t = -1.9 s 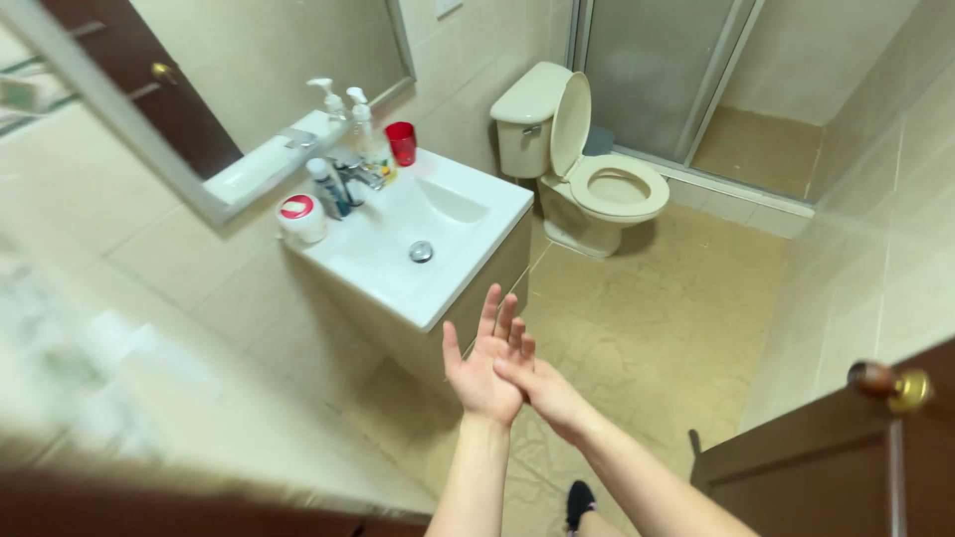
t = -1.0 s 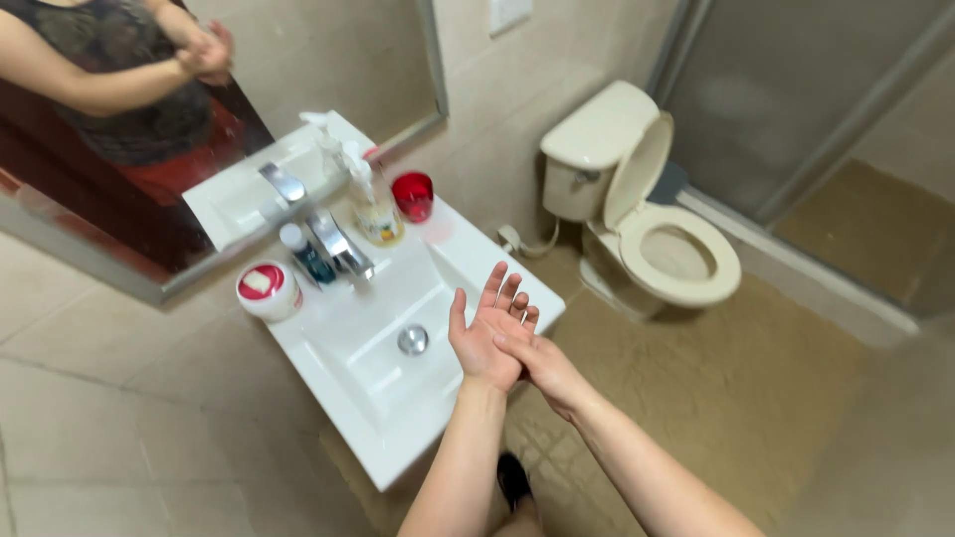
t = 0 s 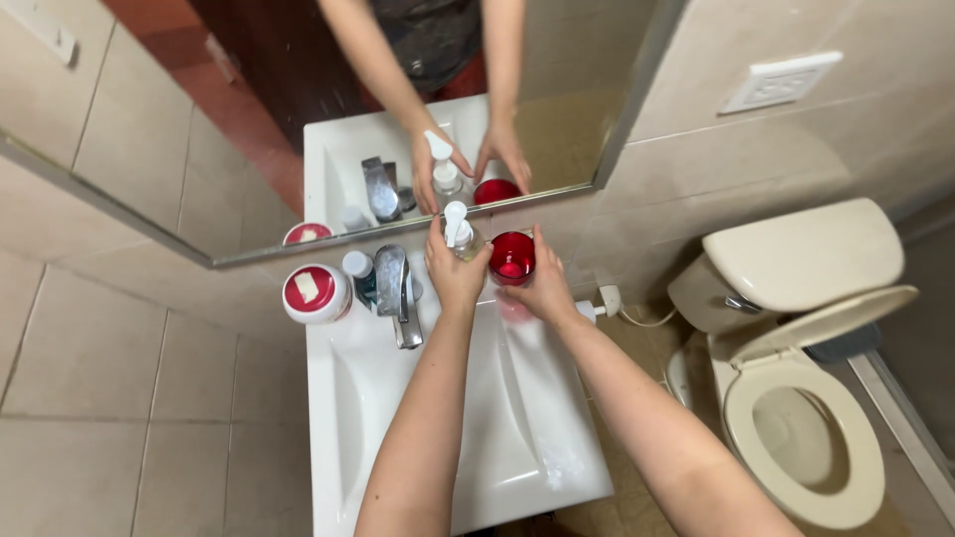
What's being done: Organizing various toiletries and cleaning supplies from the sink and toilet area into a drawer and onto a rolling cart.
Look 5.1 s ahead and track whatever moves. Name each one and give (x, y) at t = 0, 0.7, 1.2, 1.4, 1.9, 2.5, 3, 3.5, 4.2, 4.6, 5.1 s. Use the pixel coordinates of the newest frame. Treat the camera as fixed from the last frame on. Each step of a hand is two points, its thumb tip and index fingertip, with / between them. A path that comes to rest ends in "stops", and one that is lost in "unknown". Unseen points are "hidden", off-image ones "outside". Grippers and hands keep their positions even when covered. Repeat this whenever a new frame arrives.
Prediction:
red plastic cup: (512, 258) (484, 346) (449, 379) (446, 383) (494, 328) (588, 343) (797, 365) (920, 336) (851, 232) (838, 229) (834, 235)
clear soap pump bottle: (461, 239) (462, 258) (462, 258) (462, 258) (464, 251) (531, 258) (731, 295) (811, 287) (785, 234) (794, 231) (786, 239)
left hand: (491, 248)/(435, 213) (435, 390)/(424, 383) (409, 402)/(399, 393) (392, 394)/(386, 383) (471, 273)/(433, 237) (561, 262)/(530, 233) (807, 298)/(770, 273) (906, 280)/(864, 261) (860, 207)/(829, 197) (875, 210)/(844, 184) (884, 261)/(822, 226)
right hand: (503, 292)/(538, 227) (478, 382)/(490, 318) (464, 403)/(428, 361) (459, 413)/(426, 364) (459, 365)/(504, 303) (558, 369)/(621, 329) (799, 389)/(856, 357) (939, 350)/outside (870, 236)/(909, 207) (855, 236)/(900, 201) (898, 270)/(931, 249)

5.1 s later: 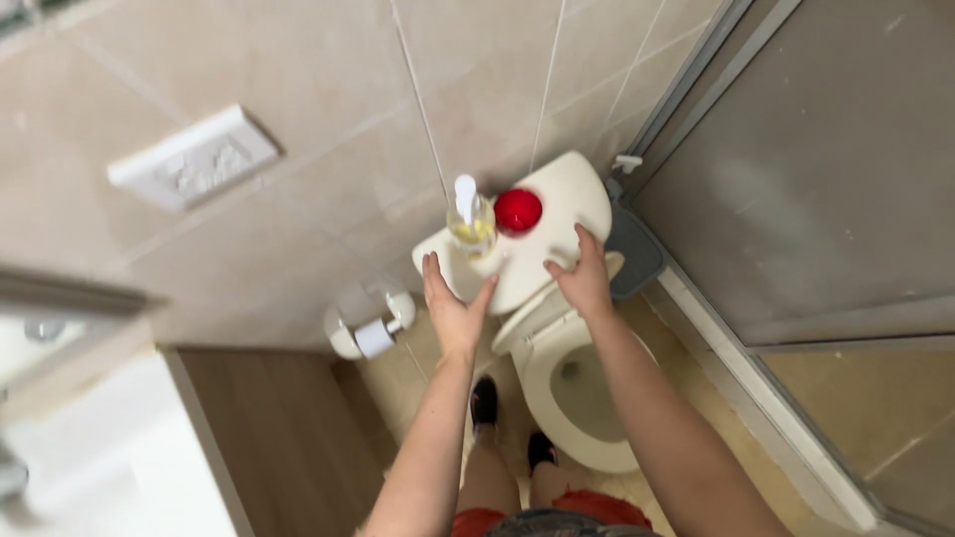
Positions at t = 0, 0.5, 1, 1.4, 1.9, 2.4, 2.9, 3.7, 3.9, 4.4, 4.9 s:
blue mouthwash bottle: outside outside outside outside outside outside outside outside outside outside (342, 519)
left hand: (496, 279)/(432, 254) (451, 370)/(392, 355) outside outside outside outside outside outside outside outside outside
right hand: (547, 263)/(579, 225) (523, 313)/(524, 293) outside/(246, 526) outside outside outside outside outside outside outside outside

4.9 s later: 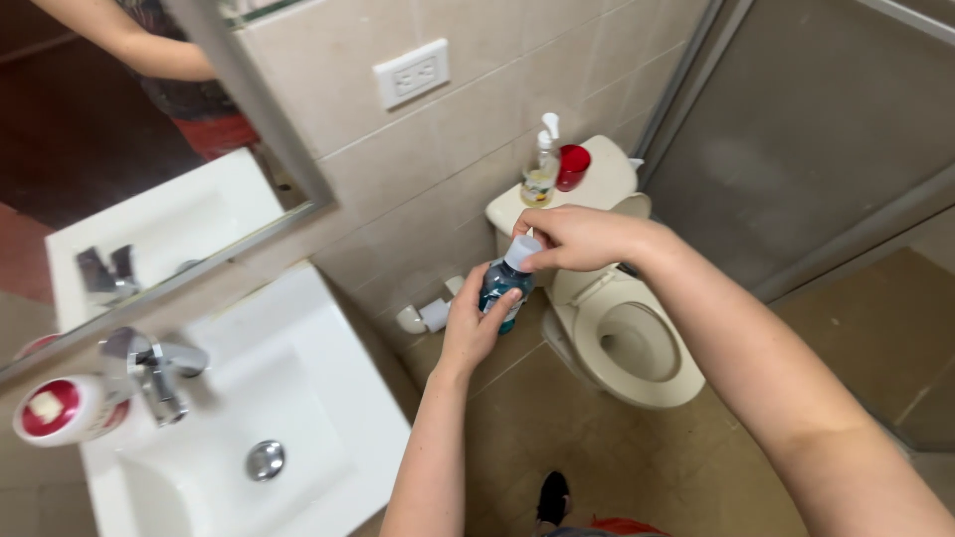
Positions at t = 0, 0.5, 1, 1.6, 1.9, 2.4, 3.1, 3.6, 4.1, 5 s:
blue mouthwash bottle: (506, 286) (558, 246) (589, 197) (589, 178) (586, 186) (573, 194) stops
small foil sachet: (455, 300) (545, 227) (529, 208) (557, 197) (557, 193) (556, 189) hidden hidden hidden hidden
left hand: (520, 290)/(504, 263) (577, 246)/(556, 225) (524, 210)/(523, 205) (552, 202)/(551, 199) (560, 200)/(557, 204) (562, 200)/(557, 197) (456, 235)/(457, 227) (249, 437)/(248, 426) (151, 488)/(140, 481) (65, 422)/(41, 436)
right hand: (525, 272)/(525, 245) (564, 241)/(561, 200) (585, 186)/(603, 165) (583, 167)/(601, 157) (583, 179)/(598, 166) (584, 195)/(587, 175) (470, 232)/(470, 227) (261, 426)/(261, 418) (144, 481)/(124, 483) (49, 421)/(98, 376)

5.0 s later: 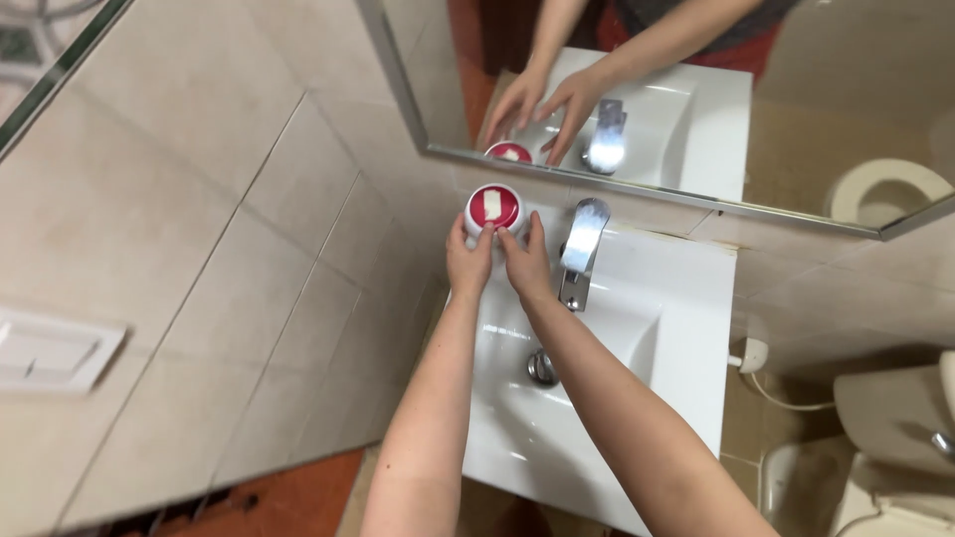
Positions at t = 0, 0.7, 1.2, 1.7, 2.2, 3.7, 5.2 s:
white jar with pink lid: (494, 212) (488, 285) (760, 534) outside outside outside hidden
wooden vanity drawer: hidden hidden outside hidden hidden hidden (583, 492)
left hand: (490, 225)/(461, 215) (481, 279)/(454, 279) (730, 486)/(700, 439) outside outside outside outside
right hand: (500, 226)/(535, 211) (494, 306)/(524, 256) outside/(824, 510) outside outside outside outside/(696, 529)

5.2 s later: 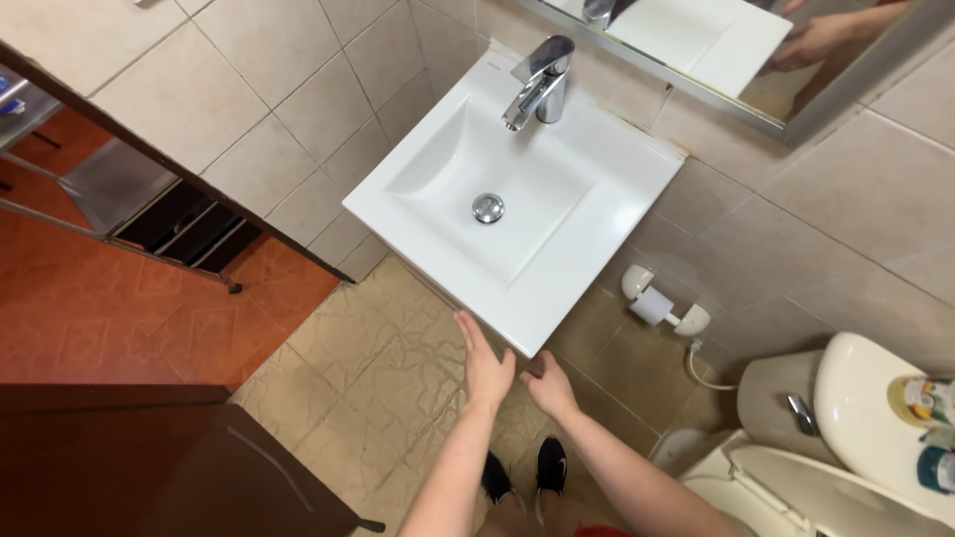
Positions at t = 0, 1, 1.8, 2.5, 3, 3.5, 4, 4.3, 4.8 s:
wooden vanity drawer: (470, 321) (426, 318) (416, 339) (446, 322) stops
metal rolling cart: (112, 186) (112, 186) (112, 186) (112, 186) (112, 186) (112, 186) (112, 186) (89, 131) (87, 140)
left hand: (508, 356)/(462, 313) (456, 407)/(445, 373) (361, 462)/(348, 417) (317, 390)/(291, 355) (179, 316)/(135, 285) outside outside outside outside
right hand: (522, 375)/(535, 355) (468, 426)/(481, 422) (395, 433)/(411, 411) (352, 357)/(373, 322) (213, 301)/(206, 283) (8, 226)/outside outside outside outside/(12, 95)

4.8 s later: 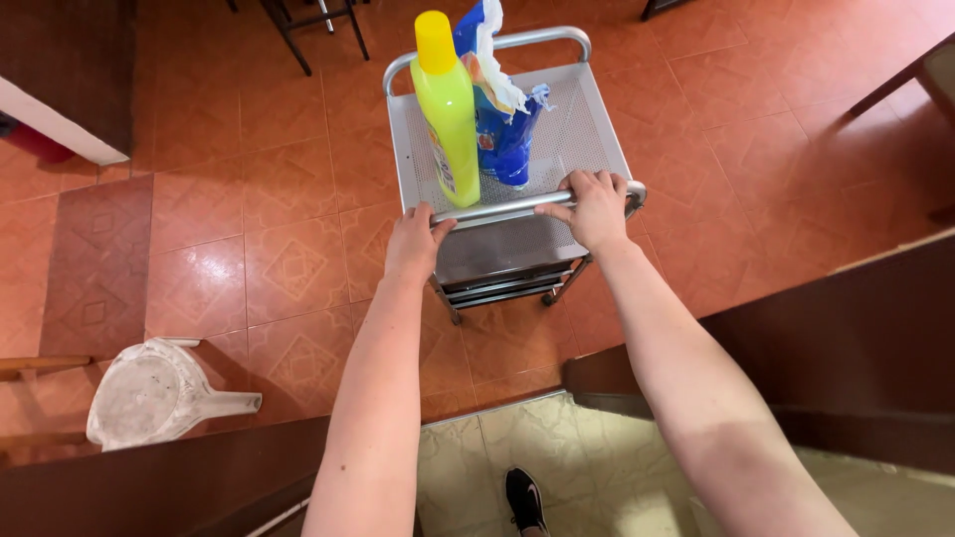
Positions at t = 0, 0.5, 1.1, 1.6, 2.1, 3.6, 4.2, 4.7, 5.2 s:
metal rolling cart: (507, 186) (514, 230) (515, 271) (509, 283) stops
spray can with teal cap: outside outside outside outside outside outside (560, 344) (549, 339) (600, 414)
left hand: (454, 215)/(434, 223) (460, 301)/(438, 307) (455, 380)/(425, 355) outside/(587, 535) outside outside (526, 451)/(502, 400) (539, 442)/(524, 390) outside
right hand: (533, 208)/(566, 194) (541, 292)/(576, 275) (551, 372)/(579, 337) outside outside outside (536, 352)/(565, 320) (542, 349)/(569, 312) outside

